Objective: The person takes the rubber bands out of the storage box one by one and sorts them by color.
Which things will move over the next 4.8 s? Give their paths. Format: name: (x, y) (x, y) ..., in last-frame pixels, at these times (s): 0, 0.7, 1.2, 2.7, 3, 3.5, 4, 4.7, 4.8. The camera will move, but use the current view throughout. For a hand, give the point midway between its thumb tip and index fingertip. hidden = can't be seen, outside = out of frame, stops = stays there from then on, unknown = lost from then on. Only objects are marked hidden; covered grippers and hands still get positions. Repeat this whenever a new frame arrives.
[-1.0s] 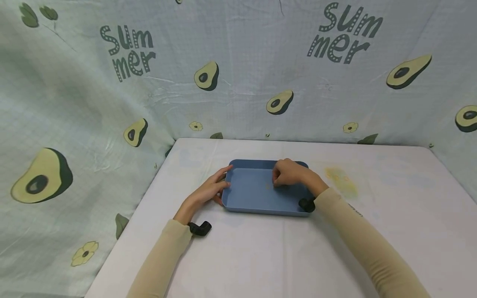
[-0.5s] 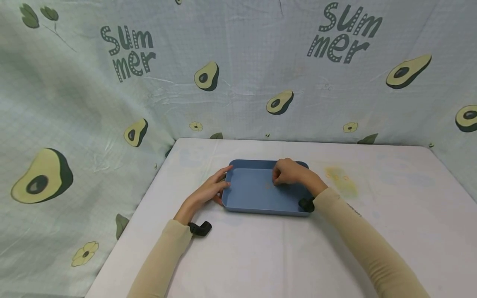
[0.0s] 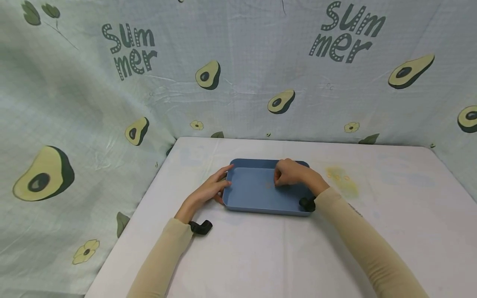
orange rubber band: (275, 185) (290, 175) (326, 171) (361, 180) stops
right hand: (273, 184) (290, 176) (323, 170) (359, 179) stops

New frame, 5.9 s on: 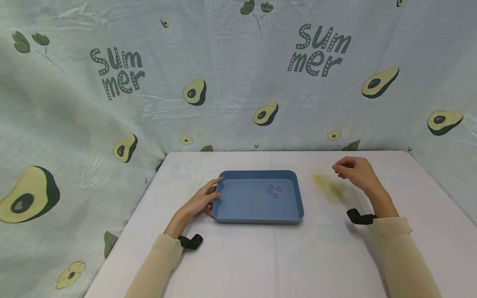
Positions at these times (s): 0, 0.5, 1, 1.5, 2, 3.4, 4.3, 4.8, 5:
right hand: (330, 167) (323, 168) (316, 169) (309, 172) (304, 174) (262, 183) (254, 193) stops

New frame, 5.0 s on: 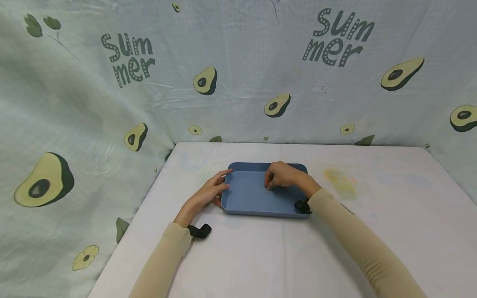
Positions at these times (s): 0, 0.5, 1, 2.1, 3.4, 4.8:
orange rubber band: (267, 188) (267, 188) (271, 184) (320, 170) (367, 179) (366, 181)
right hand: (264, 188) (264, 188) (269, 183) (318, 168) (365, 177) (366, 180)

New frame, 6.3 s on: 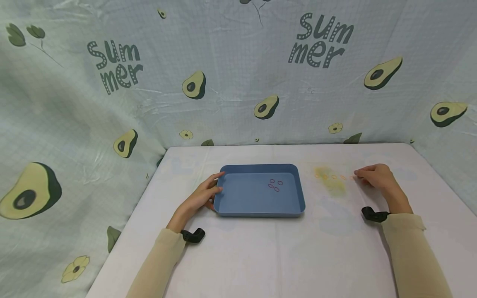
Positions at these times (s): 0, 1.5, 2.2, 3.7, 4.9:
right hand: (355, 174) (337, 161) (327, 163) (293, 163) (276, 177)

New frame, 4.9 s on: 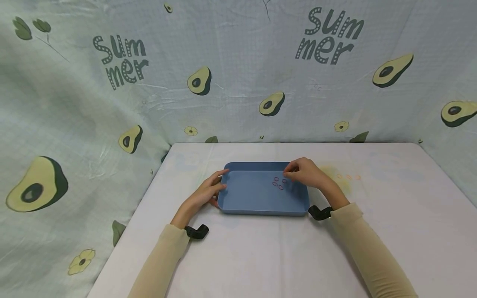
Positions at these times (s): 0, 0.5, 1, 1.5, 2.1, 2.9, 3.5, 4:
red rubber band: (280, 187) (280, 187) (281, 185) (281, 187) (282, 187) (282, 187) (282, 182) (295, 171)
right hand: (281, 175) (279, 183) (277, 187) (278, 187) (278, 186) (280, 186) (280, 182) (293, 172)

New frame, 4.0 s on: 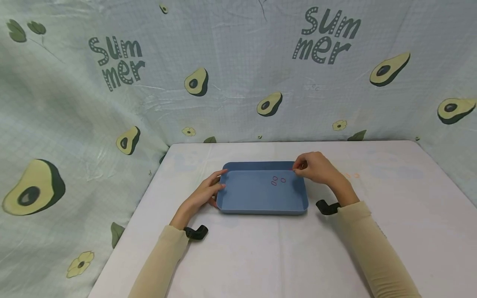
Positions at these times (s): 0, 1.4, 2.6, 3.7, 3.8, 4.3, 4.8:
red rubber band: (293, 171) (322, 179) stops
right hand: (291, 172) (322, 182) stops

